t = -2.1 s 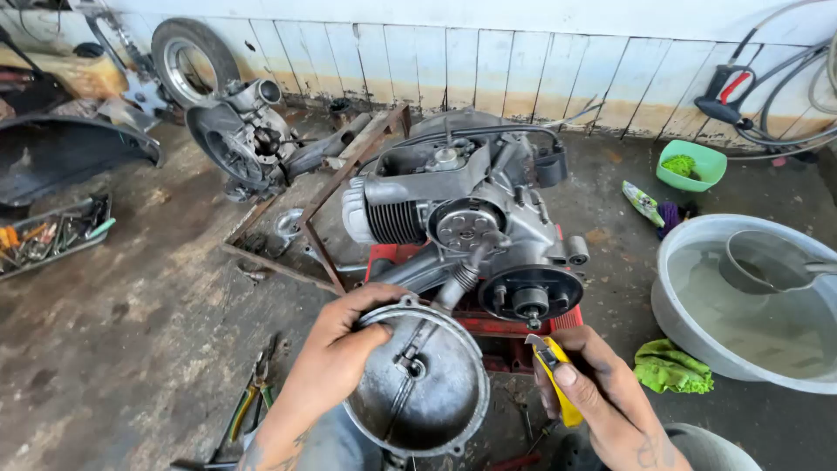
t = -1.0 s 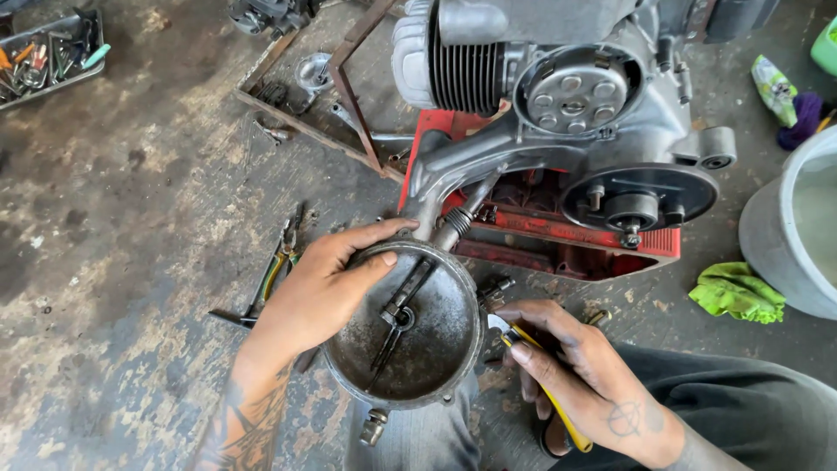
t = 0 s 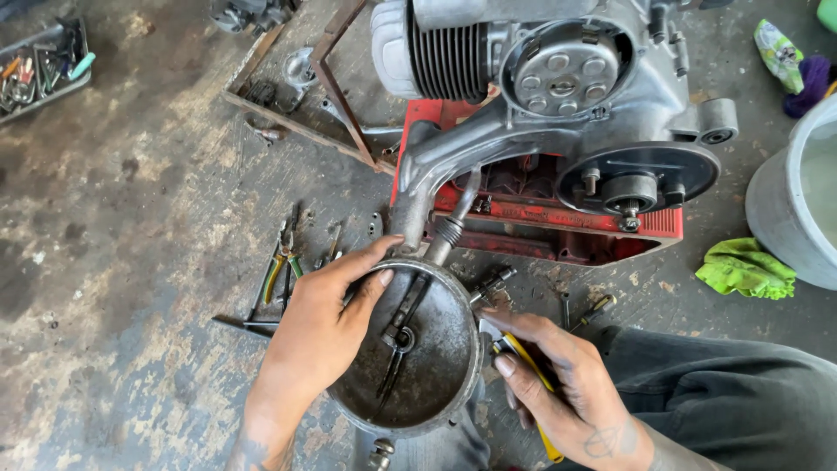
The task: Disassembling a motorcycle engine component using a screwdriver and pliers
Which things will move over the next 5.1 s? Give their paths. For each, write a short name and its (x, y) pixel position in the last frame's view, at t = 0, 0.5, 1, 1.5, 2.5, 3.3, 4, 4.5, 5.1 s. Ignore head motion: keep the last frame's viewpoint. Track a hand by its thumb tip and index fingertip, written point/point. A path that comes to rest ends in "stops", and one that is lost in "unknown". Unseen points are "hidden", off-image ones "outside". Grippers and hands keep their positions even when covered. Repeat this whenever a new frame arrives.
round metal clutch cover with spring lever: (403, 343) (407, 345) (412, 347) (415, 348) (416, 362) (417, 372) stops
yellow utility knife: (526, 382) (534, 390) (529, 400) (526, 405) (559, 393) (598, 406) (594, 398) (594, 395) (593, 391)
left hand: (384, 282)/(395, 241) (389, 287)/(397, 246) (394, 287)/(404, 247) (394, 285)/(403, 246) (378, 304)/(386, 261) (358, 347)/(354, 302) (354, 347)/(361, 295) (356, 344)/(369, 290) (361, 342)/(377, 290)
right hand: (505, 366)/(484, 322) (507, 366)/(484, 326) (509, 374)/(490, 330) (509, 380)/(491, 334) (541, 411)/(527, 363) (539, 409)/(520, 369) (543, 407)/(515, 351) (545, 413)/(516, 351) (553, 407)/(515, 350)

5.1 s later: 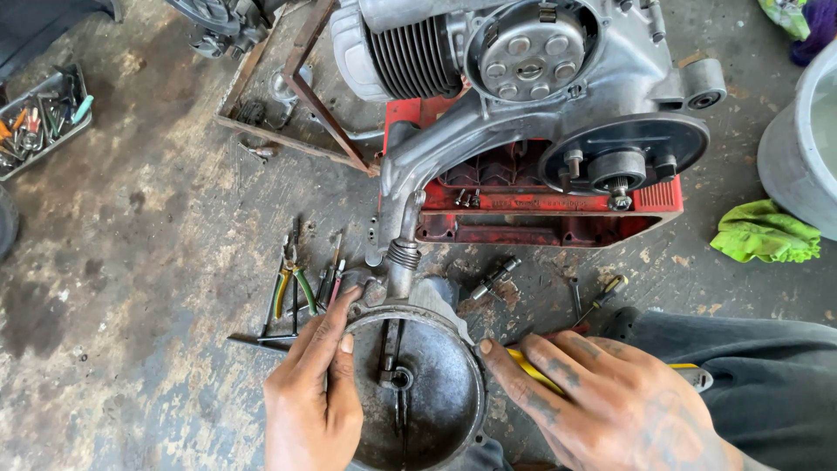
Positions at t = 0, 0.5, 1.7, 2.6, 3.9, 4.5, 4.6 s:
yellow utility knife: (575, 379) (580, 395) (579, 391) (564, 355) (568, 327) (560, 371) (557, 377)
left hand: (344, 351)/(352, 298) (343, 352)/(352, 295) (342, 347)/(345, 296) (350, 349)/(359, 297) (362, 342)/(371, 295) (353, 339)/(361, 289) (354, 336)/(362, 287)
right hand: (539, 398)/(492, 345) (550, 419)/(501, 368) (540, 416)/(497, 360) (533, 369)/(513, 325) (521, 332)/(538, 350) (528, 399)/(531, 359) (529, 410)/(529, 379)

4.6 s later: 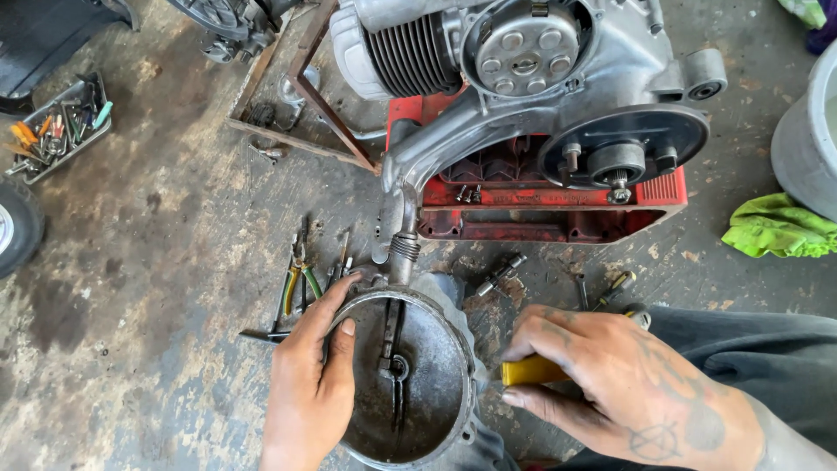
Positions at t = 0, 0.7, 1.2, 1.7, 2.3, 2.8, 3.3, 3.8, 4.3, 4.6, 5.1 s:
round metal clutch cover with spring lever: (399, 372) (398, 370) (397, 368) (402, 367) (410, 372) (411, 379) (412, 387) (412, 388) (429, 391) (427, 389) (422, 392)
yellow utility knife: (547, 370) (551, 387) (547, 402) (549, 394) (546, 372) (592, 375) (594, 386) (590, 370) (597, 358) (610, 362) (617, 372)
left hand: (348, 331)/(357, 282) (335, 344)/(344, 287) (340, 373)/(332, 305) (387, 392)/(363, 293) (415, 318)/(384, 288) (394, 332)/(366, 308) (400, 339)/(371, 318) (402, 341)/(374, 318) (438, 343)/(415, 321) (435, 344)/(414, 321) (427, 347)/(407, 322)
right hand: (518, 403)/(518, 372) (543, 415)/(523, 379) (535, 420)/(514, 375) (532, 413)/(518, 378) (525, 382)/(512, 354) (529, 392)/(517, 350) (530, 398)/(516, 358) (523, 382)/(504, 346) (544, 388)/(506, 341) (558, 395)/(521, 348) (572, 404)/(532, 358)

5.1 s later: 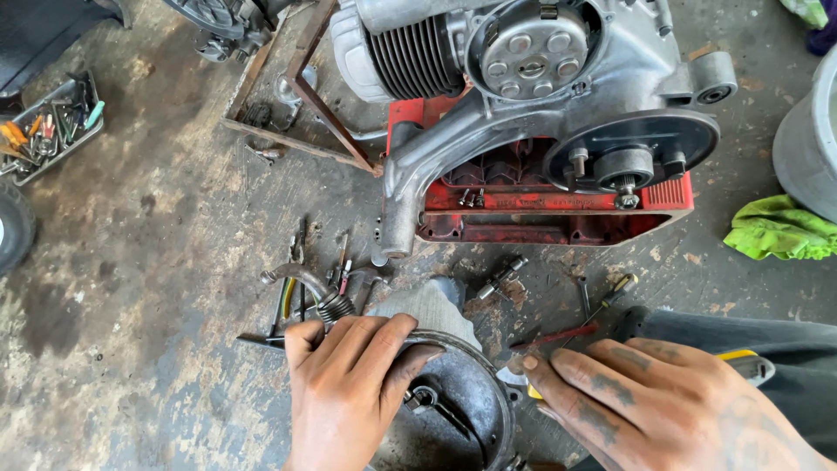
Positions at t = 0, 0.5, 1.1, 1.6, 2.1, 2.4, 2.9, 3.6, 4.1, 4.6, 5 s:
round metal clutch cover with spring lever: (426, 399) (426, 397) (426, 397) (428, 396) (427, 397) (427, 401) (436, 402) (441, 403) (444, 403) stops
yellow utility knife: (628, 379) (640, 377) (646, 386) (613, 378) (629, 386) (632, 388) (632, 388) (638, 388) (650, 395) (647, 384) (642, 385)
left hand: (431, 353)/(410, 328) (439, 351)/(415, 326) (432, 349)/(414, 326) (429, 349)/(404, 325) (430, 352)/(401, 327) (426, 361)/(402, 333) (439, 364)/(416, 335) (445, 362)/(421, 335) (445, 363)/(426, 336) (464, 360)/(437, 331) (461, 364)/(437, 337)
right hand: (581, 412)/(540, 365) (590, 415)/(545, 364) (570, 405)/(534, 357) (538, 390)/(524, 352) (559, 412)/(533, 368) (565, 425)/(543, 383) (572, 414)/(532, 371) (566, 424)/(542, 372) (585, 432)/(550, 373) (585, 422)/(553, 365) (578, 422)/(543, 365)

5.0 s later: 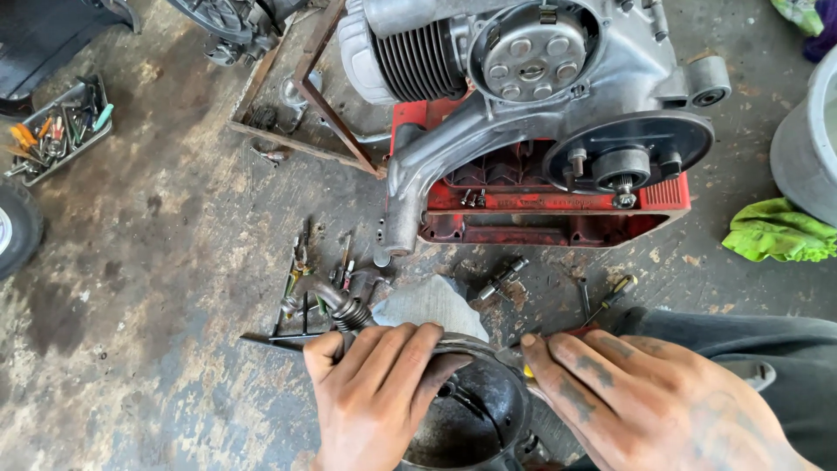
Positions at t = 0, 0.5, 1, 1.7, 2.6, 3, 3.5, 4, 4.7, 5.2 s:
yellow utility knife: (636, 373) (564, 372) (527, 368) (507, 372) hidden hidden hidden hidden (524, 377) (524, 369)
left hand: (461, 355)/(437, 327) (447, 347)/(421, 326) (453, 361)/(431, 334) (457, 357)/(440, 332) (467, 348)/(444, 324) (459, 343)/(437, 317) (459, 339)/(435, 316) (460, 338)/(435, 315) (447, 327)/(424, 309) (437, 317)/(420, 305)
right hand: (575, 411)/(540, 354) (578, 391)/(554, 356) (550, 380)/(523, 360) (528, 386)/(518, 362) (560, 406)/(519, 369) (561, 411)/(526, 378) (544, 379)/(536, 362) (544, 384)/(530, 366) (549, 395)/(558, 381) (547, 385)/(544, 362)

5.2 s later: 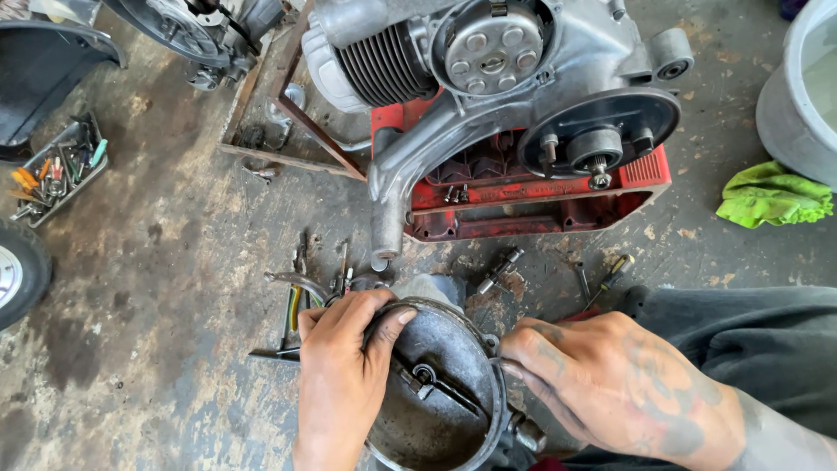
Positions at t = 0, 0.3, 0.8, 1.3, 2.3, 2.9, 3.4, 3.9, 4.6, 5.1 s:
round metal clutch cover with spring lever: (425, 377) (424, 375) (422, 374) (424, 375) (428, 386) (434, 382) (440, 384) (450, 385) (460, 386) (365, 383)
yellow utility knife: (497, 361) (498, 367) (497, 385) (496, 369) (497, 369) (498, 348) (500, 354) (525, 342) (567, 322) (556, 281)
left hand: (412, 317)/(395, 307) (410, 315)/(393, 305) (406, 312)/(391, 300) (408, 312)/(393, 299) (410, 337)/(386, 321) (410, 341)/(381, 327) (427, 353)/(398, 329) (443, 349)/(422, 324) (458, 344)/(430, 322) (346, 316)/(369, 302)
right hand: (521, 375)/(515, 353) (517, 380)/(512, 360) (515, 397)/(517, 383) (514, 379)/(512, 360) (521, 390)/(524, 372) (517, 364)/(528, 347) (526, 377)/(518, 349) (548, 370)/(526, 330) (524, 341)/(522, 335) (528, 293)/(522, 297)

